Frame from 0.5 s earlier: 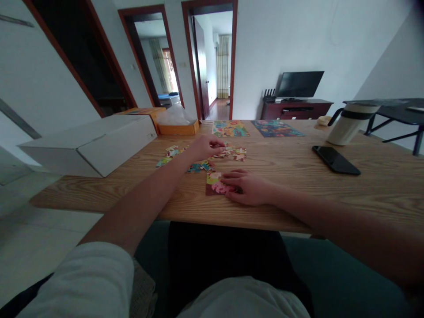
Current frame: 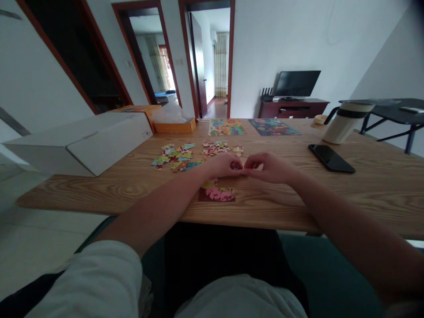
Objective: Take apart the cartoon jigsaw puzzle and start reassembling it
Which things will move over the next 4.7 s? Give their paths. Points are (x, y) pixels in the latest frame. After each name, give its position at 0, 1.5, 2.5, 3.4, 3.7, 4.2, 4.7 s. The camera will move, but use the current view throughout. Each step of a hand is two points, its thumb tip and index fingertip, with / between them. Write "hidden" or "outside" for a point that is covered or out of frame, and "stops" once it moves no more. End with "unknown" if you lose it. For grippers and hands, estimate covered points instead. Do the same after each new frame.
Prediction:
red and pink patterned jigsaw piece: (236, 166) (234, 173) (235, 176) (259, 164) stops
left hand: (241, 174)/(242, 173) (230, 167)/(234, 169) (222, 147)/(225, 145) (192, 152)/(193, 147) (185, 151)/(185, 146) (179, 150)/(180, 149) (181, 156)/(182, 150)
right hand: (242, 175)/(243, 176) (243, 182)/(235, 178) (235, 187)/(228, 172) (257, 167)/(254, 164) (257, 168)/(251, 166) (253, 171)/(249, 164) (253, 171)/(249, 166)

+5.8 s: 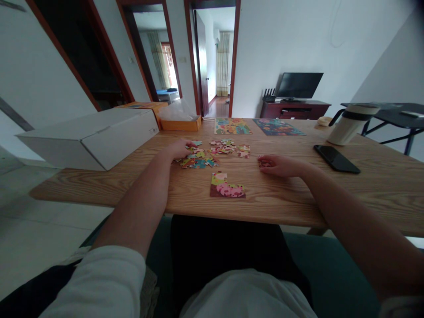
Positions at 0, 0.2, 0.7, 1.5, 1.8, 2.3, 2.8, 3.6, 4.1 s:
left hand: (192, 153)/(195, 147) (179, 147)/(176, 139) (184, 151)/(181, 145) (202, 169)/(203, 161) (204, 169)/(205, 157) (219, 167)/(219, 157) (221, 166)/(232, 161) (227, 160)/(233, 153) (252, 166)/(257, 169)
right hand: (261, 169)/(256, 163) (260, 169)/(255, 163) (261, 170)/(256, 163) (261, 169)/(256, 164) (261, 170)/(256, 163) (263, 172)/(256, 164) (253, 161)/(251, 155) (260, 156)/(258, 153) (263, 157)/(260, 156)

